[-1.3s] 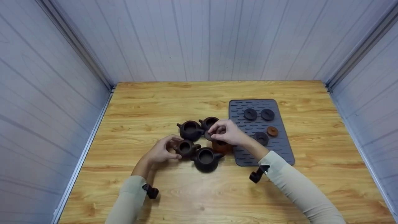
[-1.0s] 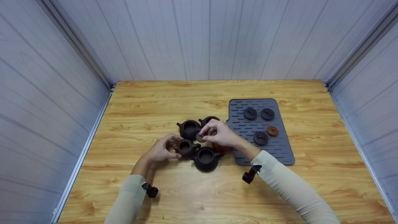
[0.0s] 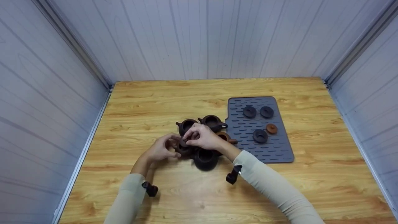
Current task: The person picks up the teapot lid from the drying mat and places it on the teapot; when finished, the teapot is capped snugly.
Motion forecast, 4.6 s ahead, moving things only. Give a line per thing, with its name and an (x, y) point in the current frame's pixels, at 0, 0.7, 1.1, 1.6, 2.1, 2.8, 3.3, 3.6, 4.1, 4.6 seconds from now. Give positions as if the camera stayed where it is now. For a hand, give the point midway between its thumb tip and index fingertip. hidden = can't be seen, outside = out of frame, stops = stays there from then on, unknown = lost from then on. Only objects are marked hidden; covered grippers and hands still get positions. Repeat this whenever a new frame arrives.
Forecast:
left hand: (179, 146) (180, 146) (180, 146) (180, 145) (176, 136) (183, 122) (185, 125) stops
right hand: (183, 140) (182, 143) (181, 144) (181, 143) (184, 142) (189, 144) (195, 143) (201, 141) (214, 133) (229, 122)

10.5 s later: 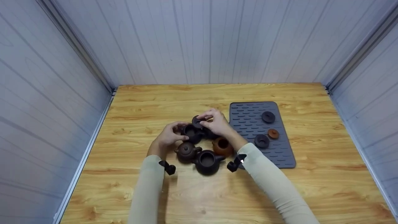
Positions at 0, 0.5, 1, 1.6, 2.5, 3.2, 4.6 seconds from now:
black round teapot lid: (198, 122) (193, 125) (191, 128) stops
right hand: (196, 119) (191, 123) (189, 126) (189, 128) (190, 128) (193, 128) (222, 122)

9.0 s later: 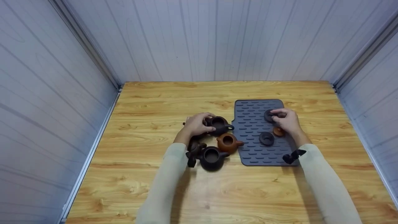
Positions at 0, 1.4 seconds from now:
black round teapot lid: (271, 116) (255, 119)
right hand: (270, 113) (254, 116)

